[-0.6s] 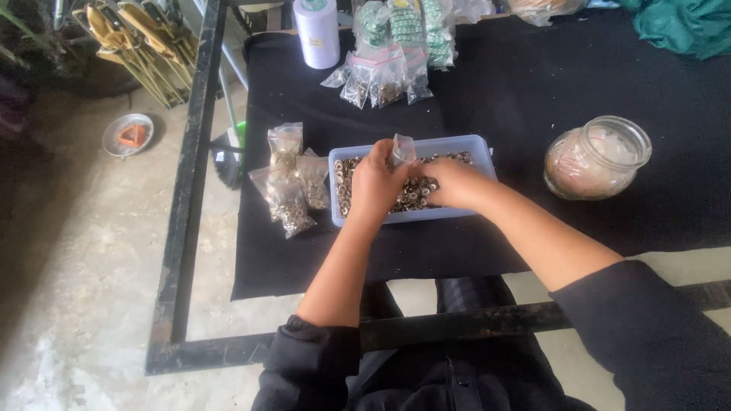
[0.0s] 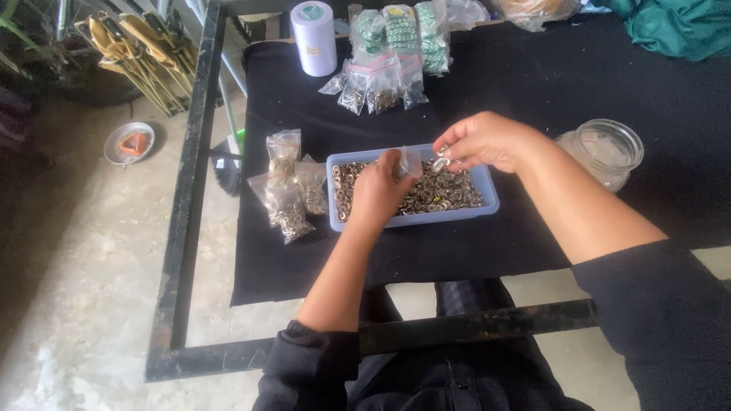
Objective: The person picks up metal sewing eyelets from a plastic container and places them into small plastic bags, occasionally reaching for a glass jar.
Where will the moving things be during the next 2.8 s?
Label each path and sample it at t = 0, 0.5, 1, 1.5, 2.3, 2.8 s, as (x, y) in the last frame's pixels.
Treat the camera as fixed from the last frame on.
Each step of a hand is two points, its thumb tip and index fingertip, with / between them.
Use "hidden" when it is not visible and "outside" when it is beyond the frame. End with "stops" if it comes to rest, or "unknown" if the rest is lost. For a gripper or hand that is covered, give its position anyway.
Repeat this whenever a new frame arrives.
small clear plastic bag: (409, 164) (412, 164) (411, 163) (405, 166) (410, 165) (413, 181)
handful of metal eyelets: (441, 160) (422, 150) (418, 148) (406, 166) (412, 173) (414, 187)
left hand: (417, 181)/(400, 158) (418, 183)/(402, 161) (419, 181)/(401, 162) (420, 180)/(402, 159) (427, 190)/(431, 179) (404, 163)/(412, 165)
right hand: (443, 158)/(436, 148) (423, 156)/(413, 142) (422, 153)/(405, 139) (439, 150)/(413, 157) (420, 157)/(417, 145) (422, 154)/(423, 160)

